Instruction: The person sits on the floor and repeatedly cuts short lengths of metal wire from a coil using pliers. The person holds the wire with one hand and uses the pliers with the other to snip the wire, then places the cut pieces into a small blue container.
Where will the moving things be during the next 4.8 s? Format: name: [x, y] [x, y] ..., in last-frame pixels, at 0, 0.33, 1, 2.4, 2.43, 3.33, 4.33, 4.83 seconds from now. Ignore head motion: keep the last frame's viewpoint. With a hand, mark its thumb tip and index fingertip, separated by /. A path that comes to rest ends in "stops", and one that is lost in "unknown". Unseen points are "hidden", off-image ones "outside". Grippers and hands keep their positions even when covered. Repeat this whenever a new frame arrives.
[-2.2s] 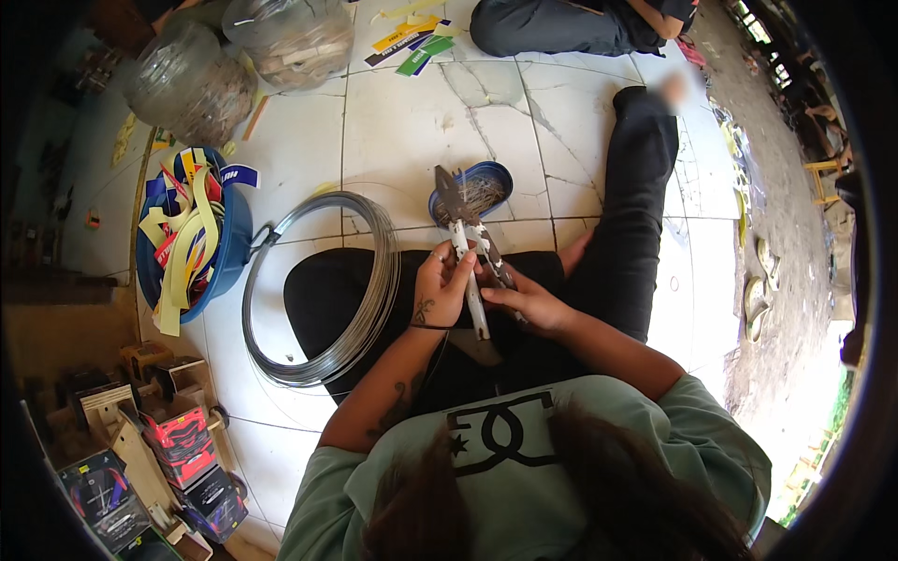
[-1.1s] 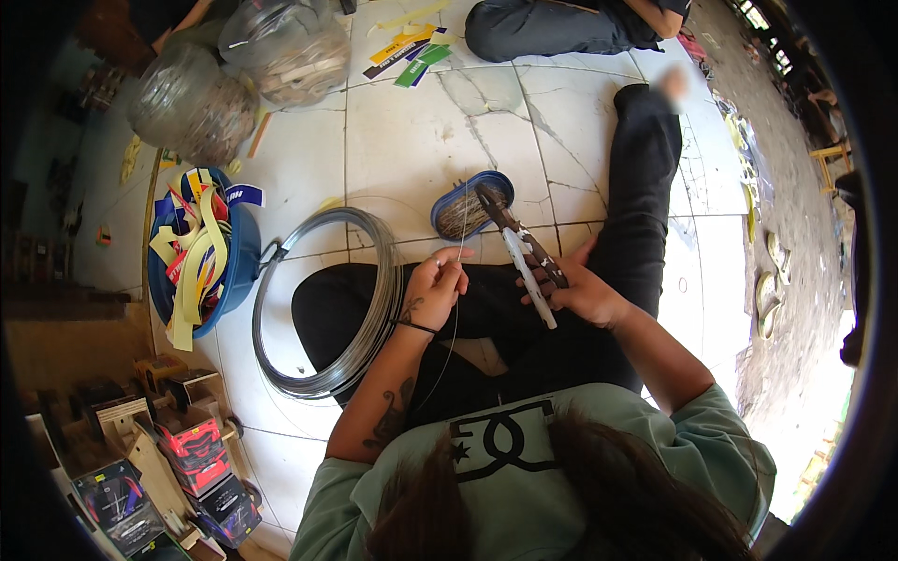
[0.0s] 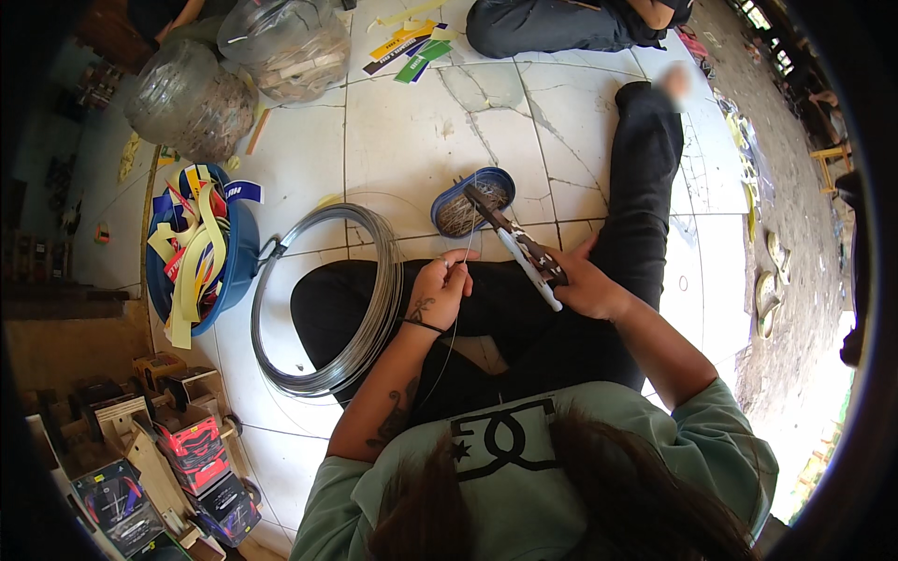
thin strand of metal wire: [463, 275] [463, 275] [460, 283] [454, 266] [454, 266] [446, 259] [458, 252] [454, 262]
left hand: [464, 265]/[476, 257] [464, 264]/[476, 256] [460, 278]/[464, 272] [458, 261]/[463, 263] [458, 261]/[464, 262] [447, 248]/[453, 258] [461, 242]/[466, 250] [454, 259]/[454, 267]
right hand: [561, 295]/[532, 251] [558, 294]/[531, 249] [527, 295]/[529, 294] [533, 295]/[524, 290] [533, 296]/[523, 292] [533, 294]/[519, 285] [532, 296]/[514, 273] [525, 286]/[522, 281]

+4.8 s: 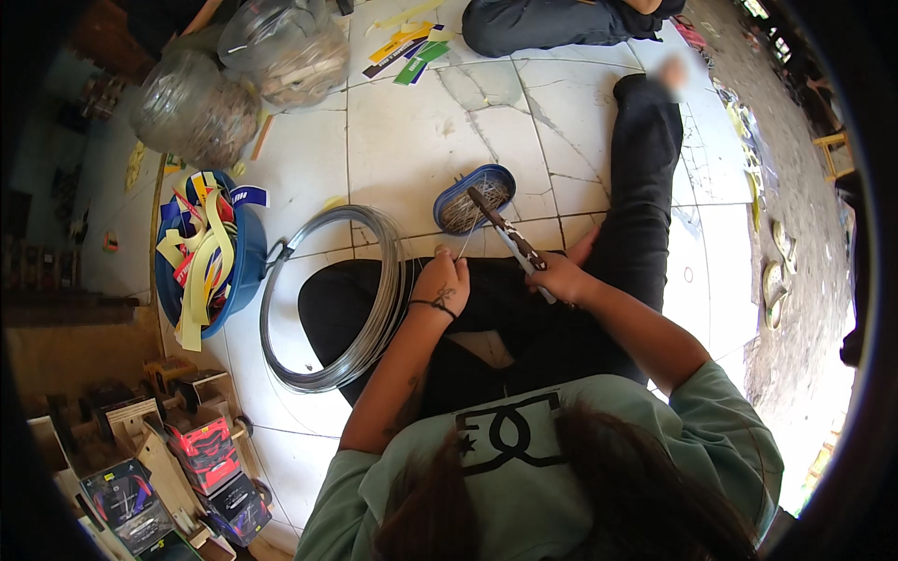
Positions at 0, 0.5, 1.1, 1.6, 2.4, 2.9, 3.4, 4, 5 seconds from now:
metal cutting pliers with a white handle: [508, 234] [509, 234] [495, 249] [494, 251] [514, 236] [548, 169] stops
thin strand of metal wire: [459, 259] [455, 259] [454, 257] [454, 257] [456, 256] [376, 425] [376, 425] [429, 377] [445, 334]
left hand: [458, 256]/[458, 264] [454, 249]/[458, 260] [453, 249]/[460, 259] [453, 247]/[462, 257] [455, 252]/[458, 258] [185, 517]/[197, 512] [203, 546]/[195, 520] [213, 550]/[203, 524] [224, 495]/[224, 468]
right hand: [530, 281]/[527, 277] [530, 278]/[522, 270] [533, 297]/[520, 285] [530, 300]/[511, 282] [530, 279]/[524, 276] [550, 194]/[570, 181] [476, 164]/[486, 142] [356, 198]/[368, 194] [425, 132]/[433, 129]

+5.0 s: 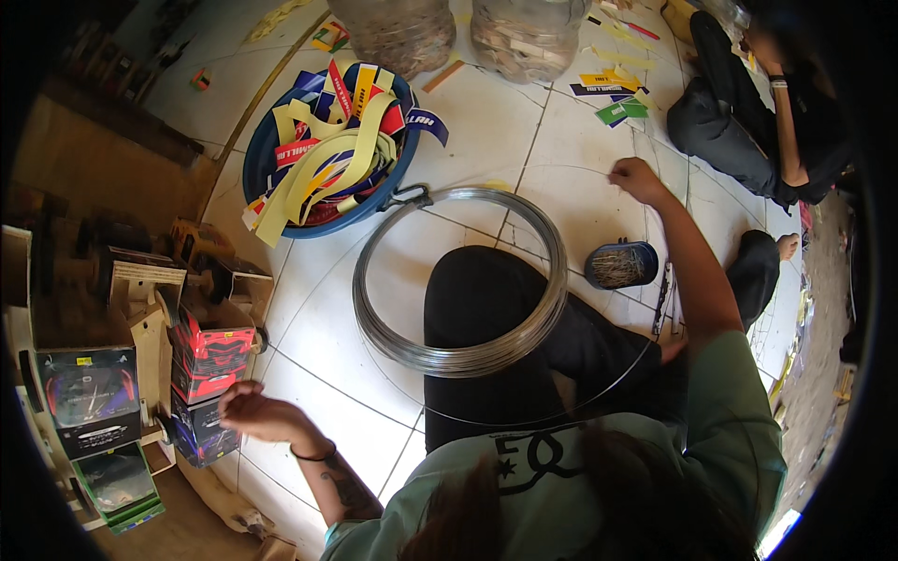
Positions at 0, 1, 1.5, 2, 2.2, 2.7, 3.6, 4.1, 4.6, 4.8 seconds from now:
thin strand of metal wire: [617, 383] [622, 456] [625, 427] [618, 407] [571, 390] [508, 330] [492, 386] [617, 355] [620, 333] [620, 324]
left hand: [221, 422]/[234, 391] [477, 475]/[465, 473] [349, 456]/[344, 455] [581, 426]/[585, 412] [489, 455]/[488, 453] [415, 466]/[411, 463] [502, 296]/[520, 293] [600, 392]/[595, 407] [615, 365]/[616, 366] [626, 324]/[627, 328]
right hand: [610, 180]/[615, 180] [759, 238]/[753, 249] [743, 220]/[739, 226] [632, 302]/[616, 300] [654, 292]/[643, 295] [624, 319]/[601, 327] [627, 331]/[611, 319] [645, 306]/[627, 309] [636, 306]/[619, 304] [641, 297]/[643, 286]

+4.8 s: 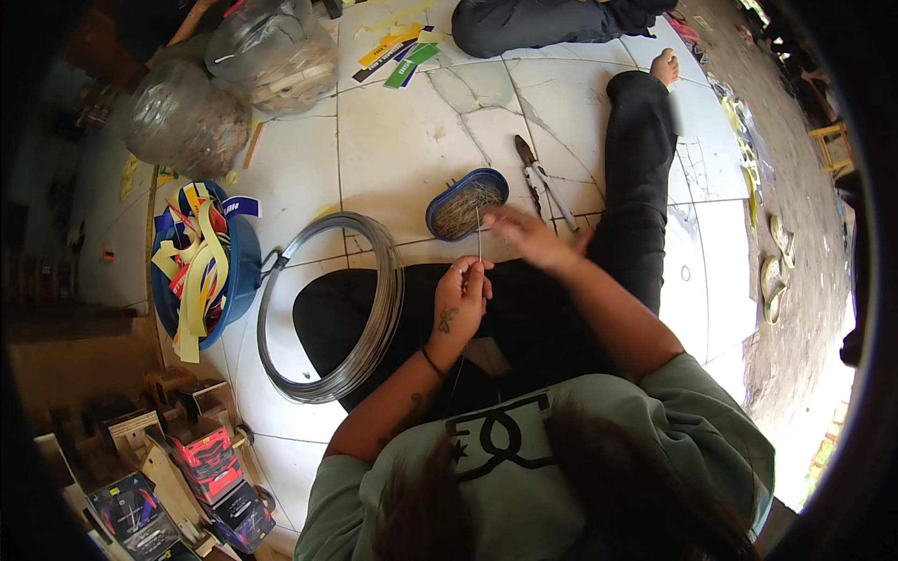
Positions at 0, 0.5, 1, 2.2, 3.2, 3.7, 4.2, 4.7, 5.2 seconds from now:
metal cutting pliers with a white handle: [536, 175] [549, 180] [517, 235] [503, 247] [507, 237] [502, 254] [500, 251] [500, 246] [507, 241]
thin strand of metal wire: [480, 266] [455, 254] [462, 270] [458, 279] [460, 296] [457, 285] [451, 285] [452, 283] [465, 293]
left hand: [482, 265]/[491, 266] [461, 242]/[473, 231] [468, 248]/[485, 240] [469, 252]/[484, 252] [465, 275]/[477, 285] [460, 265]/[474, 272] [460, 266]/[473, 271] [462, 265]/[474, 271] [470, 281]/[478, 288]
right hand: [491, 227]/[500, 212] [553, 208]/[555, 197] [554, 293]/[533, 269] [549, 296]/[533, 278] [529, 272]/[531, 269] [545, 295]/[526, 283] [541, 291]/[522, 273] [541, 286]/[528, 272] [525, 273]/[530, 267]

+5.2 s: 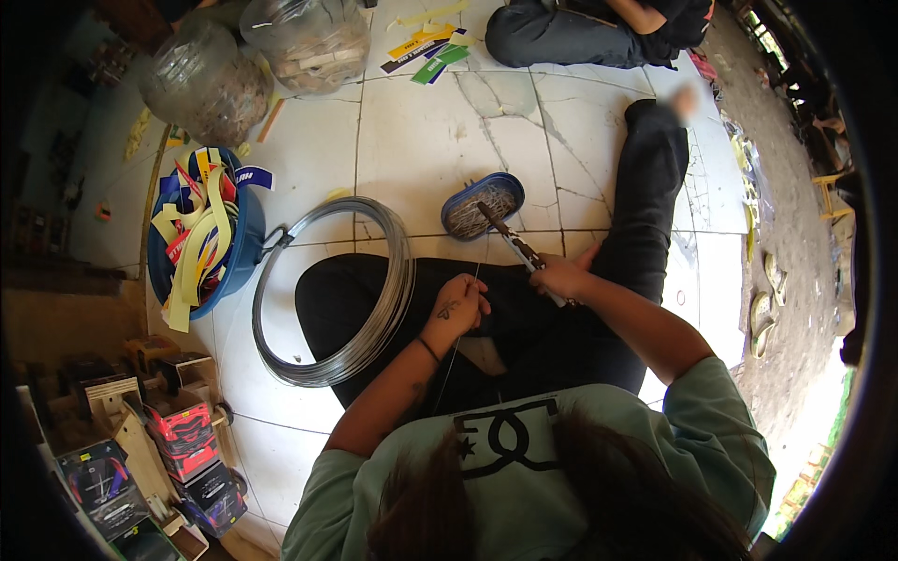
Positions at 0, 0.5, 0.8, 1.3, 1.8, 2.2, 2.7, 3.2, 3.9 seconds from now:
right hand: [530, 278]/[534, 274] [552, 294]/[536, 283] [548, 294]/[537, 280] [537, 286]/[534, 281] [537, 279]/[533, 274] [551, 297]/[536, 281] [540, 290]/[539, 288] [543, 287]/[536, 285] [542, 301]/[531, 288]

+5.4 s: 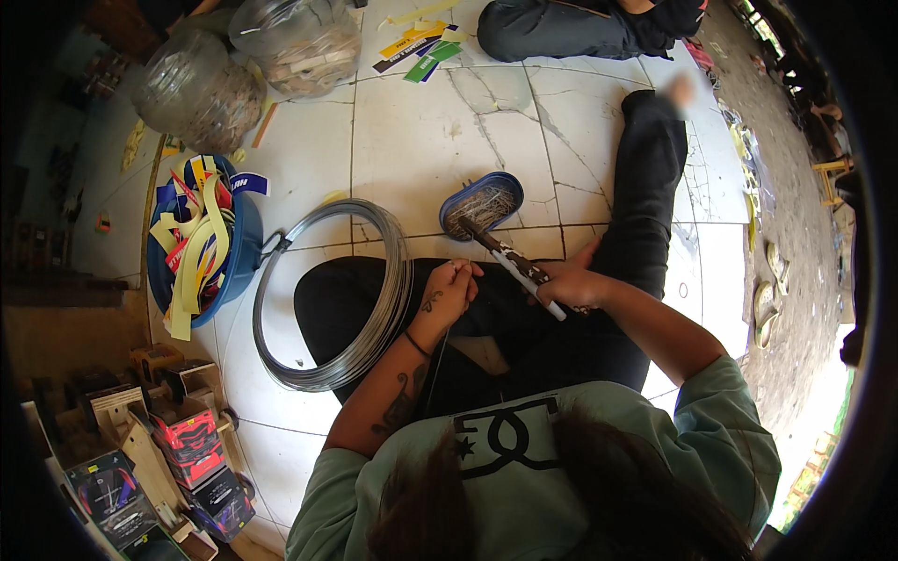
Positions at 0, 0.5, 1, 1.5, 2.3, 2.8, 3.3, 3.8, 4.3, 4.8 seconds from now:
metal cutting pliers with a white handle: [508, 257] [520, 247] [512, 254] [511, 256] [525, 243] [513, 257] [506, 255] [515, 251] [511, 256] [507, 257]
thin strand of metal wire: [459, 283] [474, 294] [461, 285] [463, 285] [467, 285] [459, 280] [457, 280] [473, 292] [466, 285] [466, 283]

